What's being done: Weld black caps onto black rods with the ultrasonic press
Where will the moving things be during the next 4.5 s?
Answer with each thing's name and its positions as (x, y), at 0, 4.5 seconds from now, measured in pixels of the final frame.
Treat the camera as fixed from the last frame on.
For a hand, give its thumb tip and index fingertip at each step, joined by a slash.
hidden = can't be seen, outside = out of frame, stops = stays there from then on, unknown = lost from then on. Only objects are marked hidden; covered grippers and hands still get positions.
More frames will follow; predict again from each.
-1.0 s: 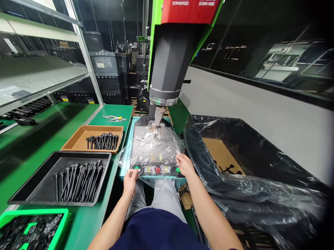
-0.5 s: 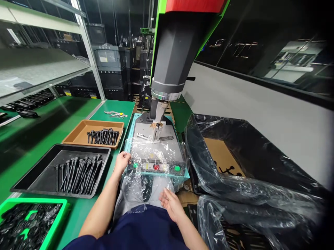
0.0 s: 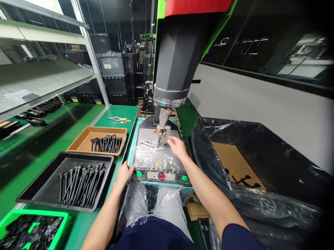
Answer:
clear plastic film sheet: (152, 186) (151, 179)
left hand: (134, 166)/(130, 163) (150, 172)/(147, 168)
right hand: (168, 141)/(167, 140) (179, 190)/(177, 194)

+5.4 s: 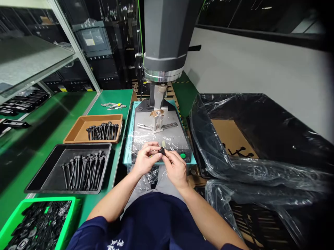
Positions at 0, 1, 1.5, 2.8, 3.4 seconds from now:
clear plastic film sheet: (151, 161) (151, 161) (151, 161) (162, 140) (156, 128)
black rod with round head: (165, 154) (159, 116) stops
small black cap: (161, 150) (160, 110) (160, 111) (158, 112) hidden
left hand: (163, 156)/(161, 151) (159, 112)/(158, 112) (159, 113)/(159, 111) (160, 128)/(156, 133) (145, 113)/(138, 116)
right hand: (165, 156)/(161, 150) (180, 155)/(179, 151) (185, 156)/(184, 152) (170, 123)/(173, 123) (166, 94)/(167, 98)

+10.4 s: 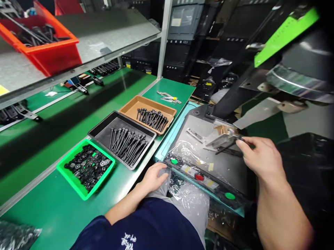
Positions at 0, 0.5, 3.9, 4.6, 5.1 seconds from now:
black rod with round head: (230, 143) (194, 164) hidden hidden hidden
small black cap: (239, 138) (204, 156) hidden hidden hidden
small black cap: hidden hidden hidden (141, 153) (189, 161)
left hand: (167, 174)/(169, 167) (187, 178)/(184, 170) (97, 165)/(98, 167) (142, 155)/(142, 150) (192, 167)/(190, 157)
right hand: (240, 141)/(240, 142) (207, 156)/(202, 155) unknown

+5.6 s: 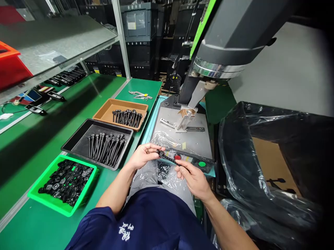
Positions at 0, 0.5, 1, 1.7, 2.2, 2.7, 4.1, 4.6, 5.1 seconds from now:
clear plastic film sheet: (163, 165) (163, 165) (163, 165) (163, 165) (163, 165) (163, 165) (182, 135) (182, 132) (183, 122)
black rod with round head: (168, 158) (169, 158) (185, 144) (189, 116) stops
small black cap: (160, 153) (163, 152) (181, 136) (190, 111) (191, 110) (189, 110) (194, 110) hidden hidden
left hand: (160, 157)/(161, 149) (163, 156)/(167, 149) (182, 139)/(183, 133) (190, 113)/(191, 111) (190, 110)/(190, 111) (189, 110)/(189, 111) (186, 117)/(179, 119) (175, 104)/(171, 109) (171, 90)/(172, 95)
right hand: (180, 167)/(174, 162) (178, 167)/(173, 162) (190, 158)/(187, 149) (197, 159)/(198, 151) (199, 163)/(200, 155) (210, 165)/(212, 158) (206, 131)/(205, 122) (205, 121)/(207, 122) (205, 99)/(207, 101)

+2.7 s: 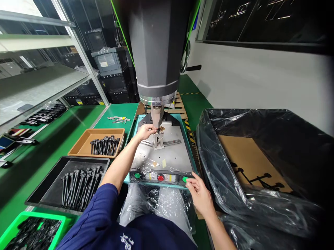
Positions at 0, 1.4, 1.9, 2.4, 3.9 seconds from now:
clear plastic film sheet: (156, 189) (159, 154) (159, 151) (160, 140) (156, 144)
left hand: (157, 131)/(158, 131) (150, 140)/(146, 143) (143, 128)/(142, 132) (140, 114)/(143, 118) (127, 139)/(125, 137)
right hand: (189, 182)/(191, 173) (173, 149)/(173, 139) (172, 138)/(175, 138) (170, 117)/(173, 118) (209, 151)/(210, 151)

